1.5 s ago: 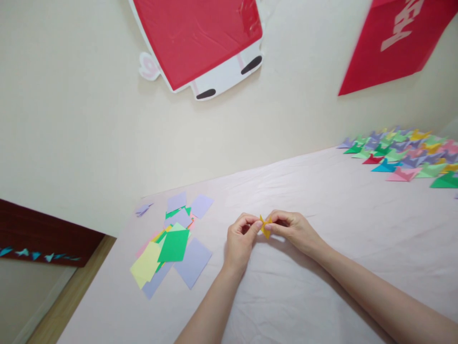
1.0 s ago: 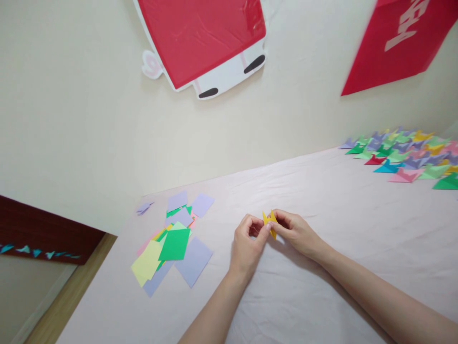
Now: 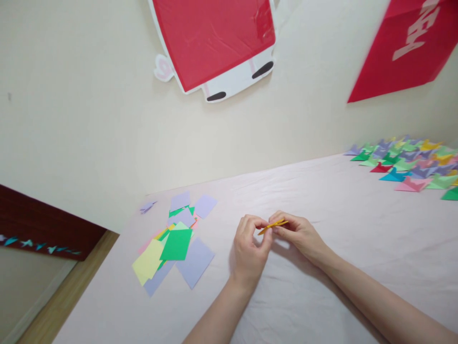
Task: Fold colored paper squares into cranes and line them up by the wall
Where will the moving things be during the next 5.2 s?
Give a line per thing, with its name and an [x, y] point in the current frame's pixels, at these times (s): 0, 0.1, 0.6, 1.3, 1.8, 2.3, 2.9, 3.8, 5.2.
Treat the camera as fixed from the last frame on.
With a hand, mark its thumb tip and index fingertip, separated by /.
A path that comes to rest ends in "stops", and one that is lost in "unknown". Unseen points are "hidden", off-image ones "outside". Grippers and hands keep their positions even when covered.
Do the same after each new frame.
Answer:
yellow paper crane: [273, 226] [274, 226] [273, 223] [276, 220] [282, 220] [279, 228] [279, 218] [278, 224] [280, 222]
left hand: [268, 229]/[269, 230] [268, 230]/[269, 230] [266, 225]/[266, 229] [270, 227]/[270, 232] [276, 232]/[276, 241] [279, 233]/[278, 239] [280, 227]/[279, 237] [272, 219]/[272, 218] [271, 220]/[270, 225]
right hand: [271, 228]/[270, 230] [272, 228]/[271, 231] [270, 227]/[272, 231] [272, 223]/[272, 226] [277, 218]/[282, 228] [280, 214]/[279, 223] [280, 214]/[283, 219] [275, 219]/[277, 220] [278, 222]/[272, 225]

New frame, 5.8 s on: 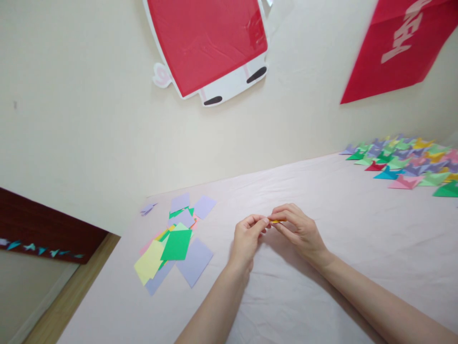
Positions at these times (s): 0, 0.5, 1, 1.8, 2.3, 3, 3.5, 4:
left hand: [270, 218]/[270, 225] [271, 220]/[269, 224] [271, 223]/[271, 225] [274, 226]/[274, 230] [265, 217]/[262, 226] [268, 224]/[266, 227] [268, 222]/[264, 229] [271, 221]/[267, 224]
right hand: [273, 221]/[269, 222] [273, 219]/[272, 224] [273, 220]/[274, 223] [272, 216]/[275, 221] [272, 218]/[274, 217] [269, 221]/[272, 223] [269, 220]/[273, 209] [270, 219]/[270, 222]

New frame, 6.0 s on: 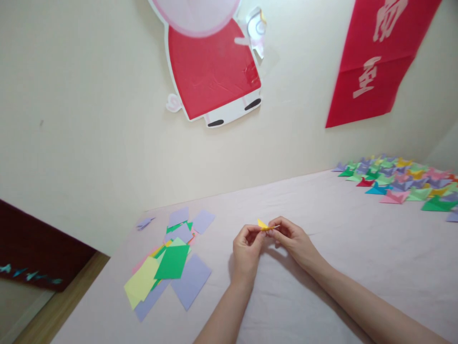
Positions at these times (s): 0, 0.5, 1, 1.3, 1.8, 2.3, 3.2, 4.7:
yellow paper crane: [265, 226] [266, 228] [269, 230] [269, 230] [271, 232] [270, 237] [269, 237] [273, 237]
left hand: [266, 231]/[264, 232] [266, 233]/[259, 233] [268, 234]/[262, 228] [270, 235]/[271, 240] [270, 234]/[270, 246] [272, 237]/[268, 245] [275, 244]/[271, 249] [273, 238]/[267, 247]
right hand: [268, 231]/[269, 232] [268, 231]/[273, 228] [267, 233]/[270, 235] [268, 232]/[272, 234] [270, 230]/[275, 223] [268, 232]/[271, 234] [270, 231]/[273, 236] [272, 229]/[276, 238]

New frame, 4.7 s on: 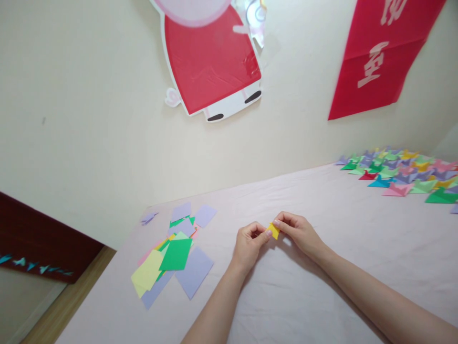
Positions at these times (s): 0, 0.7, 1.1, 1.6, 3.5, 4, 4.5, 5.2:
yellow paper crane: [273, 230] [272, 227] [269, 221] [268, 220] [417, 200] [407, 198] [418, 199] [418, 199]
left hand: [273, 231]/[268, 239] [275, 233]/[271, 242] [271, 229]/[268, 236] [265, 224]/[267, 232] [270, 235]/[272, 224] [270, 235]/[272, 224] [269, 233]/[270, 223] [213, 242]/[217, 231]
right hand: [272, 222]/[276, 231] [276, 215]/[277, 227] [274, 218]/[277, 227] [274, 220]/[274, 224] [429, 201]/[438, 207] [418, 199]/[422, 203] [428, 188]/[444, 186] [283, 248]/[279, 246]

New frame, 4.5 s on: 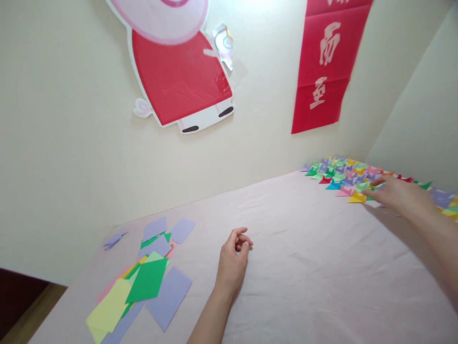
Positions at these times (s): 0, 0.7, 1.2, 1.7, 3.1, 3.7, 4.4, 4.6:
dark green paper square: [147, 281] [147, 281] [147, 281] [152, 275] [156, 262] [154, 258] [147, 254] [147, 254]
light green paper square: [155, 256] [155, 256] [155, 256] [155, 256] [144, 284] [142, 277] [149, 264] [209, 260]
left hand: [247, 242]/[248, 232] [190, 259]/[195, 246] [152, 301]/[147, 275] [152, 289]/[151, 275] [157, 273]/[145, 259] [145, 279]/[143, 269] [139, 274]/[142, 275] [200, 274]/[202, 282]
right hand: [365, 189]/[375, 187] [261, 256]/[257, 254] [261, 252]/[258, 251] [265, 251]/[259, 249] [263, 249]/[258, 248] [262, 252]/[259, 250] [261, 252]/[258, 249] [262, 259]/[254, 249]

